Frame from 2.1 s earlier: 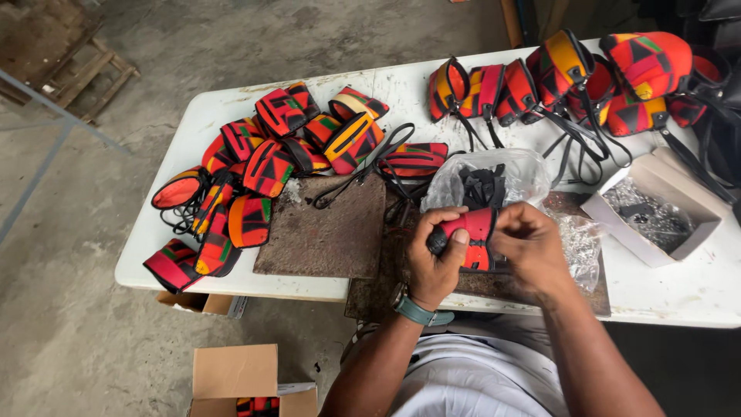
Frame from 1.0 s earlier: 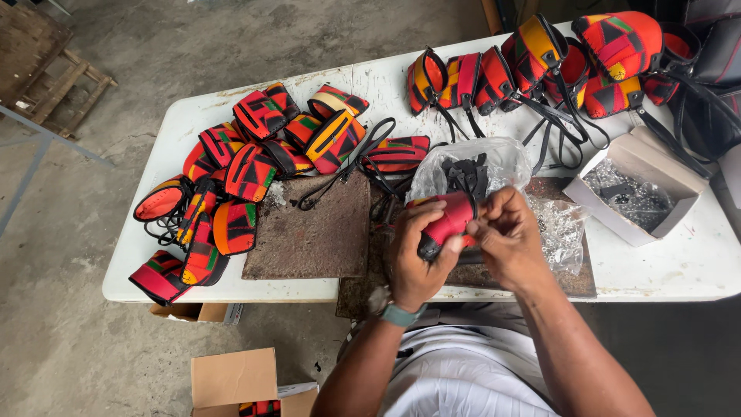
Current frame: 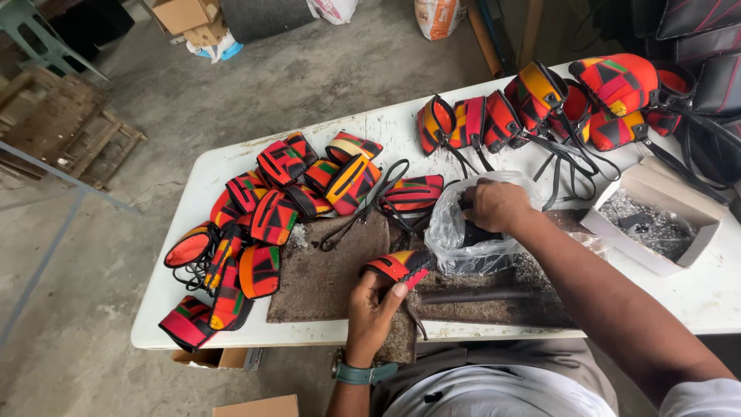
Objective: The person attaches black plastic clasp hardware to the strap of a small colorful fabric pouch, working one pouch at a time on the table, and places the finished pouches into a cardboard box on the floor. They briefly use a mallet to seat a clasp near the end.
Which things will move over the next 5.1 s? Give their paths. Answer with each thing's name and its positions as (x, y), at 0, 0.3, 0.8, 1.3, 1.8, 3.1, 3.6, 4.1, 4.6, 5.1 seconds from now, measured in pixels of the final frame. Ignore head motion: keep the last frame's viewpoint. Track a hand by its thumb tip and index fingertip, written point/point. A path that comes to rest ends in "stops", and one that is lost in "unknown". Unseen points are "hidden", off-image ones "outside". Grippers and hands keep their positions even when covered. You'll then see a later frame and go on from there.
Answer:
colorful patterned zip pouch: (396, 269) (399, 261) (412, 252) (413, 246) (410, 247) (347, 263) stops
black wrist strap with metal ring: (365, 208) (365, 208) (365, 208) (365, 208) (365, 208) (389, 178) (377, 167) (396, 217) (449, 249) (459, 275)
small black leather tab: hidden hidden (470, 198) (466, 234) (448, 258) (528, 250) (516, 253) (516, 252) (504, 245) (508, 253)
left hand: (401, 286)/(401, 265) (402, 284)/(406, 265) (426, 266)/(432, 252) (416, 260)/(419, 245) (408, 253)/(417, 251) (381, 199)/(379, 195) (366, 185)/(363, 176) (391, 191)/(400, 179) (415, 197)/(406, 214) (441, 224)/(428, 236)
right hand: (453, 212)/(461, 204) (454, 206)/(460, 200) (455, 201)/(459, 191) (476, 220)/(478, 212) (454, 252)/(454, 247) (526, 262)/(527, 248) (511, 263)/(511, 253) (513, 261)/(513, 250) (514, 259)/(515, 248) (509, 264)/(514, 248)

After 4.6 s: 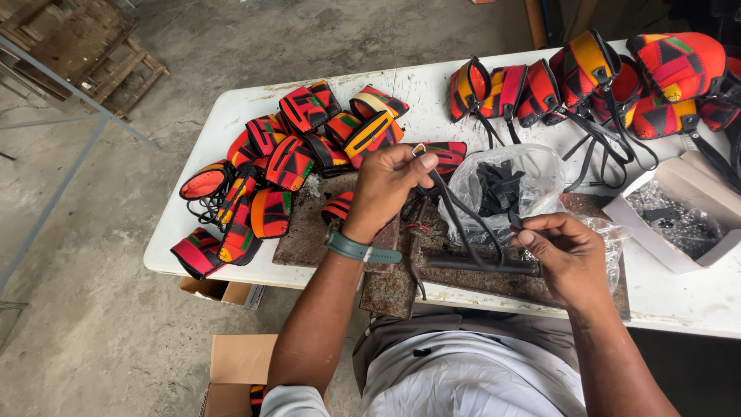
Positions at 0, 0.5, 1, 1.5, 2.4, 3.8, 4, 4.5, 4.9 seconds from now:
black wrist strap with metal ring: (460, 218) (465, 244) (461, 262) (490, 279) (476, 271) (478, 291) (471, 299) (476, 292) (467, 320)
small black leather tab: (516, 222) (519, 230) (508, 237) (507, 222) (521, 240) (499, 261) (496, 270) (503, 283) (478, 287)
left hand: (434, 159)/(423, 176) (456, 191)/(441, 201) (470, 218)/(466, 212) (483, 231)/(485, 230) (489, 239)/(491, 227) (488, 269)/(495, 252) (485, 280)/(490, 261) (485, 297)/(488, 279) (464, 296)/(464, 272)
right hand: (524, 237)/(526, 227) (518, 242)/(526, 226) (508, 249)/(521, 229) (516, 219)/(515, 197) (511, 248)/(513, 233) (507, 272)/(509, 264) (504, 279)/(507, 273) (502, 291)/(510, 284) (488, 298)/(497, 293)

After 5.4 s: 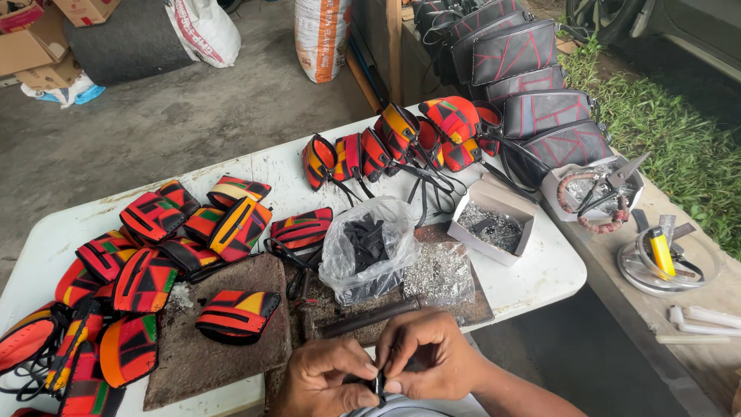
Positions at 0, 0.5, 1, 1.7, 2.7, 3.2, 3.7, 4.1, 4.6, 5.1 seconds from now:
black wrist strap with metal ring: (380, 392) (368, 392) (386, 355) (368, 361) (353, 328) (355, 334) (370, 355) (354, 341) (376, 334) (375, 316)
small black leather tab: (382, 378) (375, 381) (379, 321) (365, 319) (359, 321) (362, 326) (349, 331) (344, 333) (328, 322) (334, 314)
left hand: (371, 404)/(367, 378) (373, 405)/(359, 382) (372, 339)/(371, 316) (357, 331)/(358, 312) (357, 334)/(351, 313) (356, 342)/(350, 319) (348, 348)/(346, 326) (345, 345)/(344, 323) (346, 322)/(338, 307) (354, 318)/(343, 301)
right hand: (387, 388)/(397, 376) (379, 387)/(390, 376) (387, 328)/(390, 318) (373, 324)/(375, 318) (371, 330)/(370, 318) (372, 337)/(371, 318) (379, 345)/(374, 325) (368, 350)/(365, 330) (359, 312)/(360, 306) (368, 293)/(370, 288)

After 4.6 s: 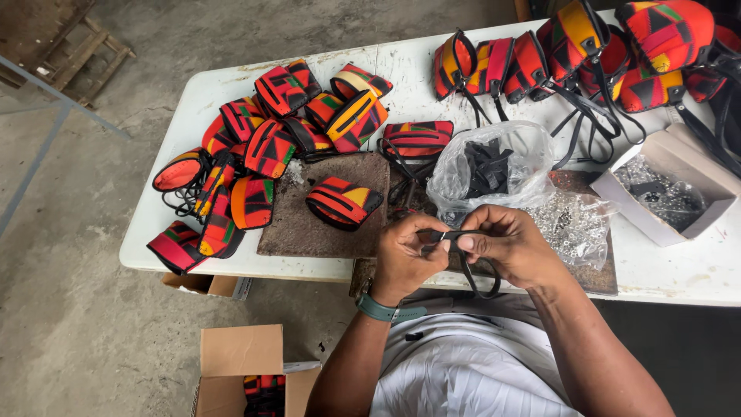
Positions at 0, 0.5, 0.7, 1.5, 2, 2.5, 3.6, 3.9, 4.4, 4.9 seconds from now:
black wrist strap with metal ring: (477, 266) (484, 249) (463, 235) (492, 256) (493, 274) (492, 278) (475, 258) (476, 296) stops
small black leather tab: (432, 239) (441, 233) (433, 233) (484, 225) (480, 237) (485, 255) (485, 254) (480, 258) (481, 262) (483, 266)
left hand: (449, 244)/(446, 228) (459, 243)/(454, 224) (455, 239)/(445, 222) (477, 235)/(474, 218) (469, 246)/(470, 225) (473, 271)/(474, 251) (478, 273)/(473, 252) (467, 267)/(468, 247) (467, 277)/(475, 254) (469, 283)/(472, 262)
right hand: (465, 240)/(466, 234) (483, 224)/(487, 220) (479, 241)/(489, 239) (497, 241)/(499, 222) (496, 251)/(493, 240) (490, 258)/(495, 253) (495, 270)/(498, 262) (495, 269)/(496, 258) (491, 272)/(496, 265) (484, 275)/(496, 271)

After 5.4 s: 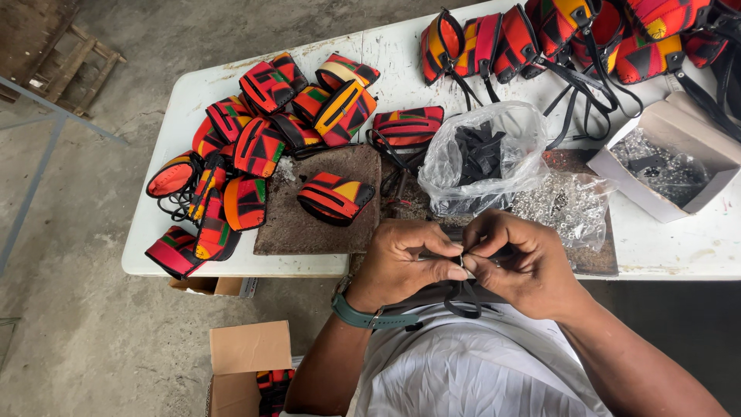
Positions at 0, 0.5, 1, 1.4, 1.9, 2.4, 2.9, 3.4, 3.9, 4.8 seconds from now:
colorful patterned zip pouch: (335, 198) (335, 198) (335, 198) (335, 198) (335, 198) (335, 198) (335, 198) (335, 198) (330, 195) (414, 191)
black wrist strap with metal ring: (462, 295) (461, 296) (473, 266) (478, 277) (469, 260) (451, 241) (460, 252) (428, 249) (452, 239) (454, 258)
small black leather tab: (465, 257) (465, 258) (467, 245) (465, 251) (471, 255) (478, 234) (462, 245) (444, 246) (452, 206) (435, 217)
left hand: (461, 274)/(452, 257) (464, 276)/(455, 259) (459, 256)/(456, 238) (459, 264)/(463, 244) (462, 263)/(464, 246) (460, 251)/(454, 227) (461, 259)/(459, 236) (452, 260)/(439, 218) (354, 200)/(342, 198) (422, 217)/(430, 213)
right hand: (468, 264)/(481, 261) (468, 261)/(480, 258) (480, 260)/(478, 253) (482, 262)/(484, 250) (484, 261)/(493, 254) (495, 247)/(507, 225) (485, 252)/(497, 225) (455, 258)/(449, 236) (460, 209)/(455, 210) (439, 221)/(456, 202)

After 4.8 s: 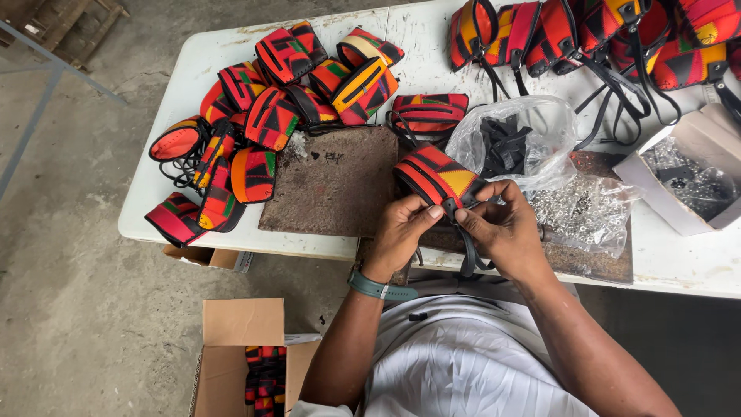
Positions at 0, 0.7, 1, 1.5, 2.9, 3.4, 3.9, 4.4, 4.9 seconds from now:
colorful patterned zip pouch: (438, 180) (441, 178) (448, 181) (444, 182) (475, 146) (477, 137) (474, 138) (468, 154) (461, 152)
black wrist strap with metal ring: (469, 253) (465, 257) (469, 258) (476, 259) (476, 237) (482, 234) (482, 242) (502, 248) (499, 255)
small black leather tab: (453, 208) (454, 212) (457, 214) (469, 220) (464, 185) (470, 189) (484, 200) (490, 208) hidden
left hand: (439, 208)/(448, 204) (446, 203)/(448, 198) (446, 206)/(452, 211) (452, 215)/(459, 205) (457, 171)/(464, 163) (463, 172)/(466, 170) (474, 184)/(476, 180) (483, 197)/(483, 197) (488, 215)/(489, 202)
right hand: (458, 213)/(477, 196) (450, 211)/(472, 191) (458, 215)/(479, 191) (460, 217)/(480, 190) (669, 172)/(685, 170) (653, 142)/(646, 138) (513, 205)/(510, 195) (499, 205)/(532, 177) (502, 214)/(513, 170)

